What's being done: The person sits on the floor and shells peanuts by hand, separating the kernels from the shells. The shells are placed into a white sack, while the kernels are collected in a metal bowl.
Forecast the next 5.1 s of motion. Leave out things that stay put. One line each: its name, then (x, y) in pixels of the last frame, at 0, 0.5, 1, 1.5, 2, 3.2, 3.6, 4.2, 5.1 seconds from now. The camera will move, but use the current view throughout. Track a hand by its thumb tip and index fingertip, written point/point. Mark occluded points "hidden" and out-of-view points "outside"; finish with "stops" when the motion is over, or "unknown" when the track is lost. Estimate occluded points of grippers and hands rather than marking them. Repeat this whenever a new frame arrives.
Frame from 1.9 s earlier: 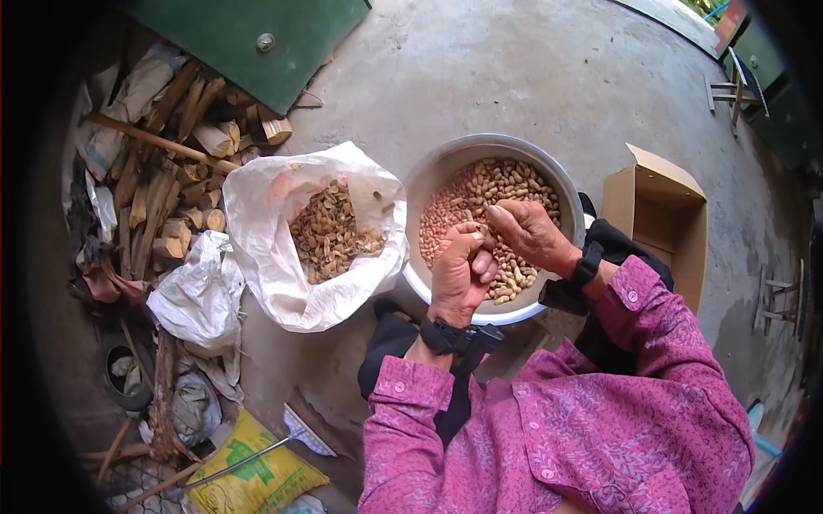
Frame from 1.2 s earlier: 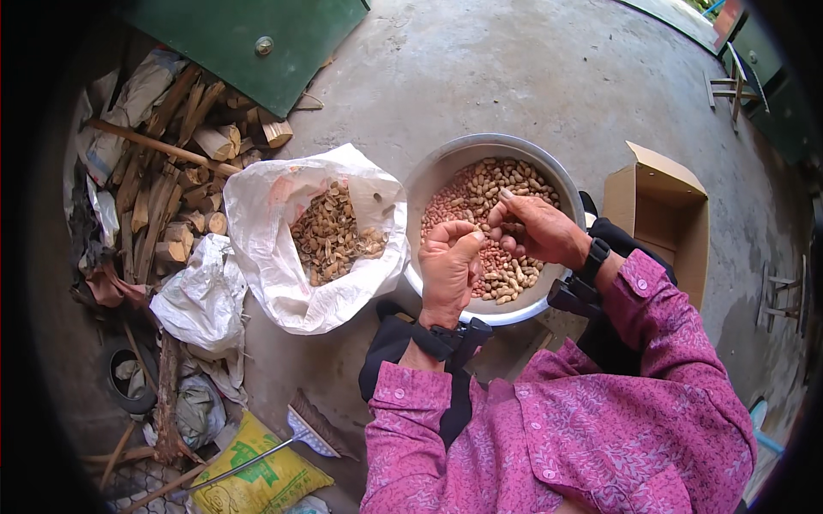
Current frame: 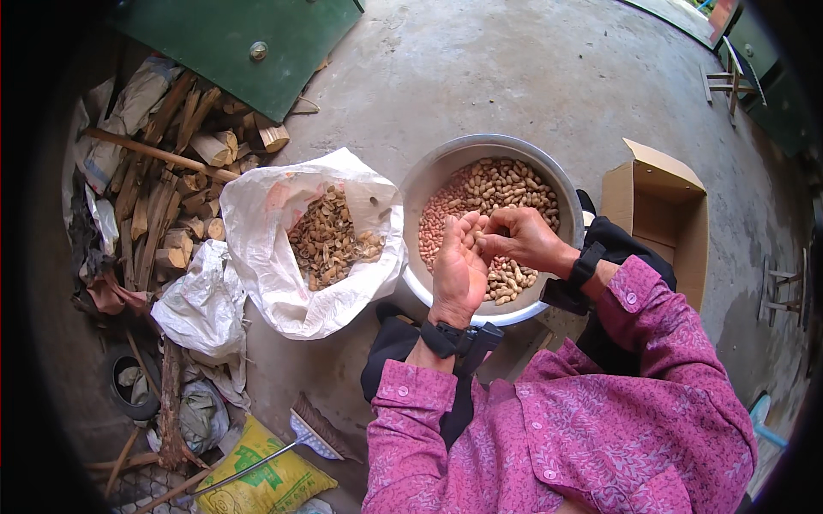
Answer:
peanut pod: (478, 239) (485, 226) (483, 226) (491, 229) (487, 241) (465, 227) (480, 227) (488, 216) (508, 212)
left hand: (446, 219)/(474, 215) (480, 233)/(482, 220) (481, 235)/(476, 221) (485, 235)/(486, 226) (485, 237)/(485, 235) (471, 235)/(471, 231) (489, 235)/(485, 224) (492, 221)/(492, 213) (513, 219)/(516, 211)
right hand: (487, 239)/(490, 237) (493, 221)/(492, 237) (492, 216)/(495, 236) (494, 210)/(497, 243) (486, 255)/(461, 246) (469, 223)/(445, 231) (482, 203)/(483, 233) (488, 233)/(474, 226) (509, 216)/(490, 228)

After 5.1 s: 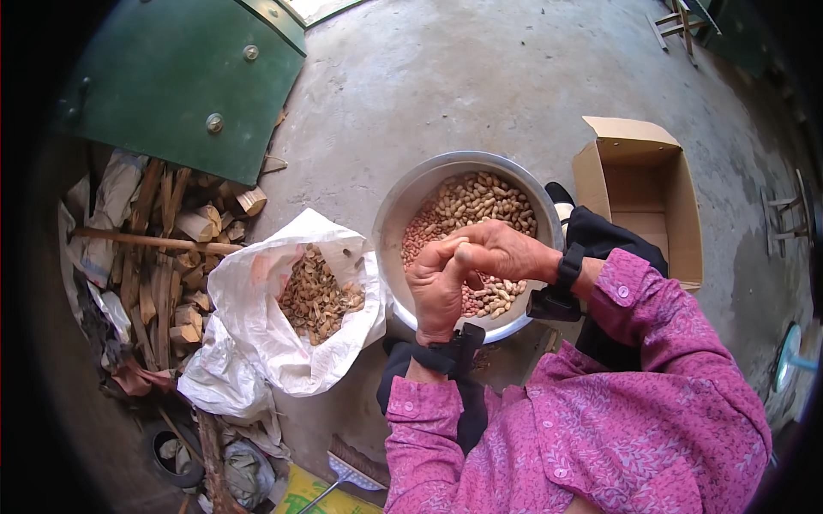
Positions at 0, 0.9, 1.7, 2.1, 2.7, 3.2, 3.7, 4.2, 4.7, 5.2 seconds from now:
bunch of empty peanut shells: hidden hidden (483, 245) (481, 251) (441, 259) (414, 264) hidden hidden hidden hidden
handful of unshelled peanuts: hidden hidden hidden hidden hidden hidden hidden (491, 297) (492, 302) (515, 292)
left hand: (465, 251)/(468, 242) (445, 253)/(450, 248) (442, 254)/(440, 248) (434, 261)/(433, 253) (465, 273)/(464, 261) (403, 302)/(404, 292) (349, 328)/(355, 316) (339, 354)/(347, 344) (350, 352)/(358, 340) (359, 340)/(367, 329)
right hand: (457, 252)/(448, 263) (454, 232)/(464, 259) (472, 258)/(464, 248) (468, 259)/(461, 249) (460, 263)/(466, 275) (412, 230)/(403, 252) (477, 268)/(483, 255) (492, 309)/(477, 285) (490, 314)/(487, 305) (512, 303)/(515, 295)

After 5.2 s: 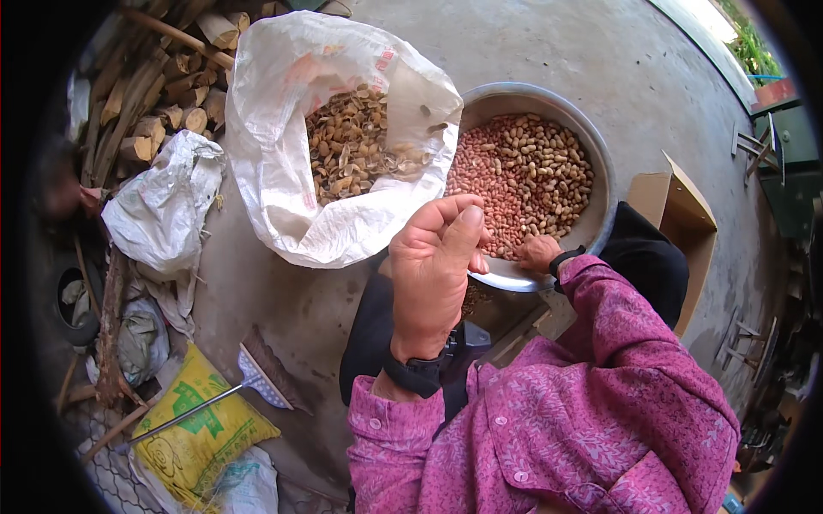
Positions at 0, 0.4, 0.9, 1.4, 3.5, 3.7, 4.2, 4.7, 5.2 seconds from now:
handful of unshelled peanuts: (527, 253) (554, 184) (561, 174) (564, 179) (572, 193) (576, 193) (574, 197) stops
left hand: (475, 209)/(481, 201) (471, 157)/(495, 160) (533, 140)/(566, 145) (540, 144)/(563, 151) (570, 162)/(573, 159) (577, 163)/(581, 160) (577, 167)/(580, 161) stops
right hand: (521, 262)/(524, 256) (540, 175)/(542, 184) (579, 176)/(561, 162) (632, 119)/(595, 134) (588, 141)/(550, 142) (587, 143)/(548, 147) (578, 148)/(548, 151) (571, 153)/(564, 175) (570, 153)/(541, 160)

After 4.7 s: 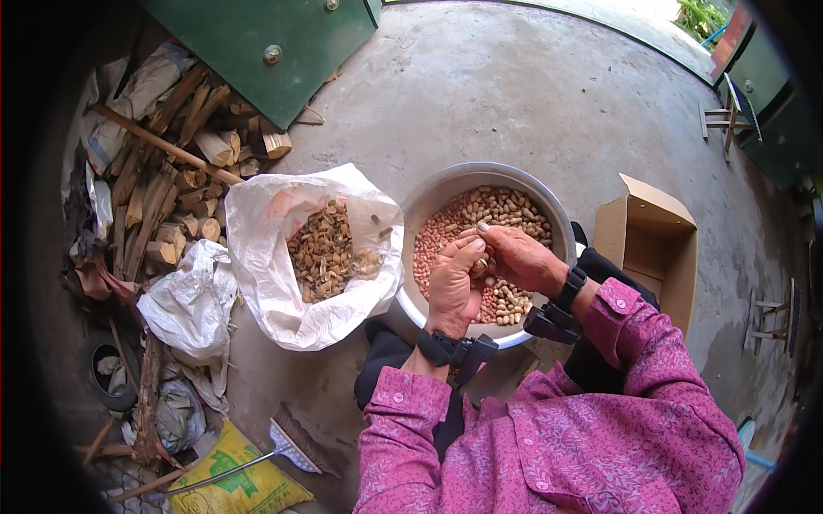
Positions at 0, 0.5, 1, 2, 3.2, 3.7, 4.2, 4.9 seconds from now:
peanut pod: (482, 236) (483, 240) (479, 243) (471, 249) (484, 244) (486, 240) (481, 235) hidden
left hand: (478, 241)/(483, 234) (481, 245)/(482, 237) (479, 247)/(481, 248) (477, 251)/(477, 245) (482, 248)/(484, 241) (468, 240)/(474, 243) (469, 239)/(470, 251) (459, 238)/(473, 248)
right hand: (483, 229)/(481, 249) (482, 229)/(465, 240) (478, 231)/(448, 252) (479, 230)/(474, 246) (488, 233)/(488, 253) (506, 227)/(494, 230) (497, 233)/(488, 228) (501, 234)/(490, 236)

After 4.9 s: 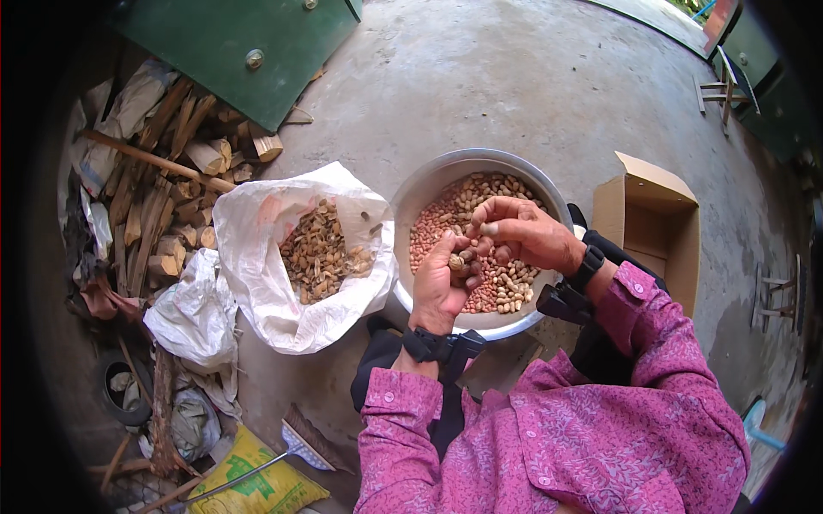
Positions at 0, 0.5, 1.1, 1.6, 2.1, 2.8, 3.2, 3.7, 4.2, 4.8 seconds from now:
left hand: (448, 230)/(463, 239) (451, 232)/(464, 238) (475, 254)/(478, 254) (472, 254)/(475, 254) (468, 252)/(472, 254) (459, 246)/(468, 244) (471, 259)/(469, 244) (462, 252)/(459, 238) (461, 250)/(460, 238) (467, 253)/(468, 231)
right hand: (488, 225)/(478, 227) (469, 258)/(467, 252) (480, 232)/(482, 246) (469, 236)/(475, 242) (463, 237)/(475, 242) (480, 197)/(473, 208) (483, 209)/(469, 216) (504, 168)/(468, 213) (466, 241)/(468, 242) (469, 235)/(472, 241)

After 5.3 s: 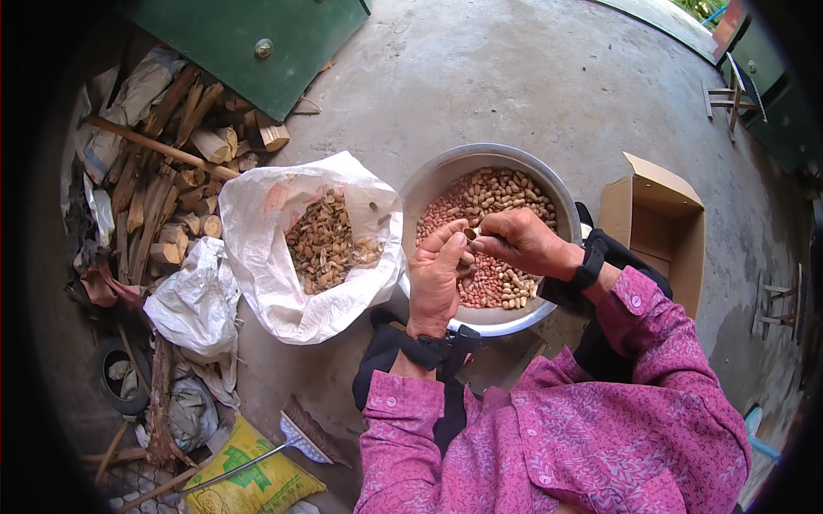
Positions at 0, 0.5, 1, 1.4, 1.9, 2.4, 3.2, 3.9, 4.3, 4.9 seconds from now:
handful of unshelled peanuts: (464, 263) (466, 264) (467, 265) (467, 264) (463, 262) (475, 265) (449, 287) (467, 262) (480, 249) hidden
left hand: (460, 236)/(463, 221) (463, 236)/(471, 234) (460, 234)/(468, 237) (459, 233)/(464, 232) (451, 234)/(460, 237) (467, 235)/(472, 241) (437, 257)/(446, 259) (424, 250)/(456, 224) (442, 249)/(465, 201) unknown
right hand: (479, 245)/(487, 240) (479, 253)/(491, 246) (477, 239)/(486, 245) (483, 219)/(487, 241) (500, 195)/(493, 214) (476, 245)/(481, 240) (432, 192)/(422, 188) (471, 219)/(455, 236) (490, 209)/(468, 227) (486, 224)/(475, 220)

